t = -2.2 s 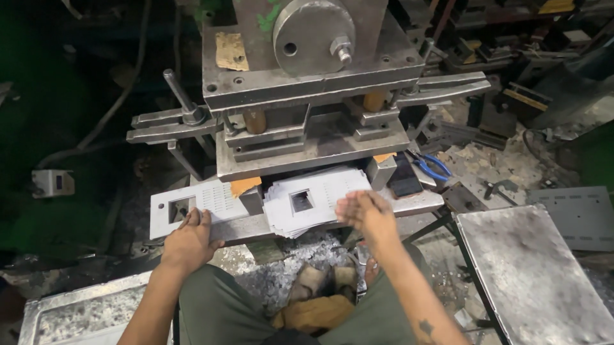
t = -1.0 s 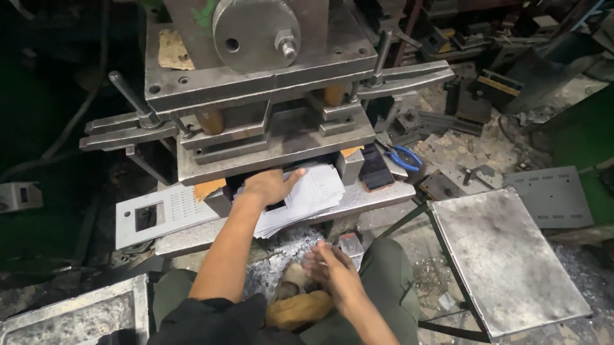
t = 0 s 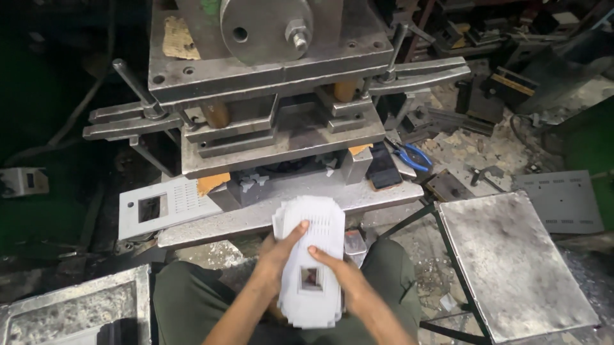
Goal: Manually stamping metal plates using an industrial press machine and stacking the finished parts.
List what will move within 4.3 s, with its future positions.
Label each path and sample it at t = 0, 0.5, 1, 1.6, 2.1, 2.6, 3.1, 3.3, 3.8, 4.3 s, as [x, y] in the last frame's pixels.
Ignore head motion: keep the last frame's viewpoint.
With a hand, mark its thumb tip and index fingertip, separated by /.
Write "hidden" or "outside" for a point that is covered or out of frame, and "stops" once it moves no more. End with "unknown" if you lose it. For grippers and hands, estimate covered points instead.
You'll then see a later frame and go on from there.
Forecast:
stack of notched grey metal plates: [310, 261] [303, 185] [298, 170] [300, 173] [304, 173] [297, 160] [296, 168] [296, 167] [300, 166] [302, 165]
left hand: [304, 227]/[290, 235] [312, 225]/[278, 172] [304, 190]/[273, 162] [305, 190]/[266, 162] [294, 199]/[276, 156] [307, 193]/[282, 165] [307, 212]/[271, 169] [306, 207]/[269, 166] [302, 208]/[253, 168] [313, 194]/[279, 165]
right hand: [315, 253]/[313, 258] [303, 218]/[314, 188] [292, 204]/[305, 175] [293, 208]/[307, 179] [304, 197]/[317, 163] [291, 187]/[308, 153] [293, 204]/[310, 161] [299, 200]/[316, 158] [307, 199]/[329, 151] [297, 187]/[319, 157]

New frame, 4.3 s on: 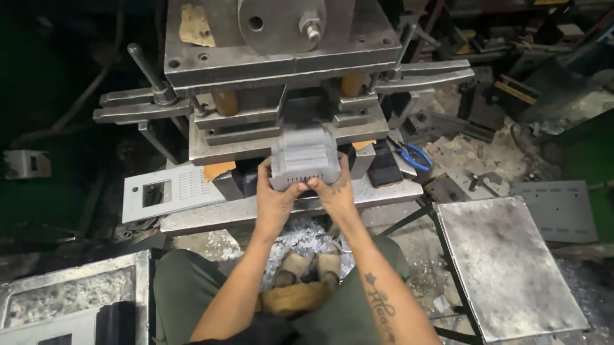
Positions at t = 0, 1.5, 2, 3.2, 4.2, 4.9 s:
stack of notched grey metal plates: [305, 159] [302, 160] [301, 148] [302, 149] [303, 223] [296, 193]
left hand: [315, 188]/[282, 158] [322, 198]/[274, 152] [289, 178]/[264, 155] [310, 171]/[288, 162] [295, 218]/[299, 242] [300, 228]/[280, 202]
right hand: [299, 180]/[322, 152] [294, 201]/[311, 171] [290, 170]/[317, 141] [292, 173]/[315, 152] [310, 224]/[309, 242] [337, 192]/[350, 210]

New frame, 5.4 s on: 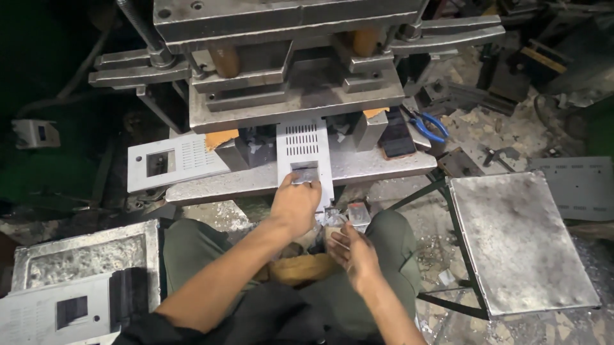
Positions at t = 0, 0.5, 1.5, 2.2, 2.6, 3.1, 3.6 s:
stack of notched grey metal plates: [303, 161] [303, 159] [302, 161] [301, 163] [301, 170] [303, 183] [266, 205]
left hand: [306, 208]/[309, 184] [316, 222]/[315, 171] [275, 143]/[276, 149] [282, 163]/[282, 186] [282, 171]/[274, 195] [301, 161]/[294, 191] [253, 195]/[261, 227]
right hand: [351, 226]/[340, 229] [350, 215]/[345, 211] [329, 121]/[309, 128] [317, 159]/[329, 183] [321, 180]/[312, 185] [298, 169]/[323, 194] [275, 200]/[293, 214]

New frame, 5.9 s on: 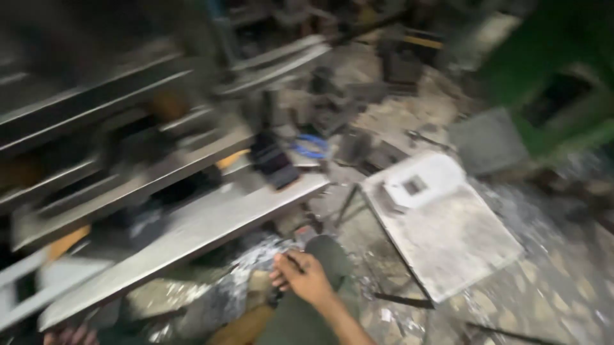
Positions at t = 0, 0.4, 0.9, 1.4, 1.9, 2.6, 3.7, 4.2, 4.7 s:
grey slotted metal plate: [43, 283] [43, 283] [218, 173] [191, 198] [306, 100] hidden hidden hidden hidden
grey slotted metal plate: hidden hidden hidden [161, 164] [161, 164] [161, 164] [173, 166] stops
thin dark metal pick tool: [295, 263] [363, 272] [364, 279] [342, 260] hidden hidden hidden hidden hidden
left hand: [48, 320]/[69, 321] [150, 198]/[149, 207] [170, 185]/[177, 188] [122, 217]/[133, 218] [232, 124]/[256, 130] [139, 191]/[130, 189] [147, 192]/[141, 199] [144, 192]/[139, 199] [143, 198]/[144, 207]
right hand: [280, 258]/[276, 269] [351, 266]/[344, 272] [352, 273]/[345, 280] [325, 251]/[317, 253] [319, 105]/[307, 107] [324, 103]/[316, 97] [319, 105]/[307, 100] [318, 106]/[311, 97] [316, 99]/[311, 98]

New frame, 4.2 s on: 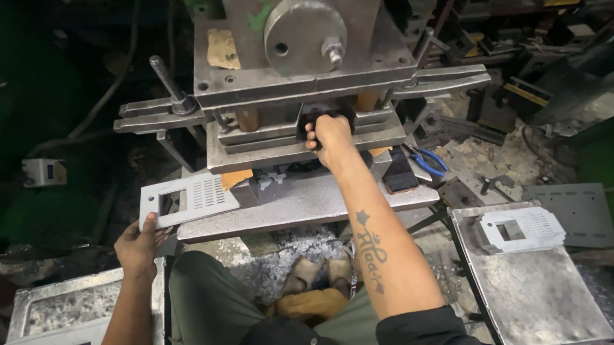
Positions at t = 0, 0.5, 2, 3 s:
grey slotted metal plate: hidden hidden [198, 202] [180, 208]
left hand: [149, 215]/[143, 221] [148, 221]/[148, 230] [257, 220]/[270, 217] [145, 237]/[150, 238]

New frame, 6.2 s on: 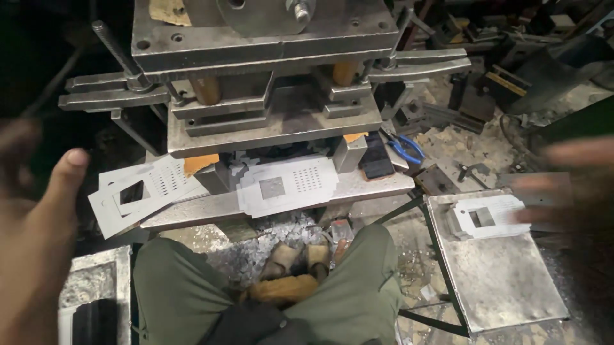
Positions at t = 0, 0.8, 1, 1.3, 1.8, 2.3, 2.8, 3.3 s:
grey slotted metal plate: [142, 195] [97, 211] [231, 168] [283, 119] hidden hidden hidden [281, 119]
thin dark metal pick tool: hidden [345, 256] [315, 245] [298, 164] hidden hidden hidden hidden
left hand: [79, 156]/[29, 133] [70, 272]/[80, 268] [160, 207]/[175, 198] [204, 137]/[229, 144] [156, 196]/[159, 195] [160, 234]/[137, 205] [163, 231]/[147, 203] [136, 210]/[98, 194]
right hand: [526, 206]/[512, 161] [327, 246]/[315, 243] [297, 236]/[286, 226] [289, 149]/[277, 145] [296, 113]/[292, 108] [293, 116]/[282, 109] [295, 117]/[285, 108] [290, 122]/[287, 124]

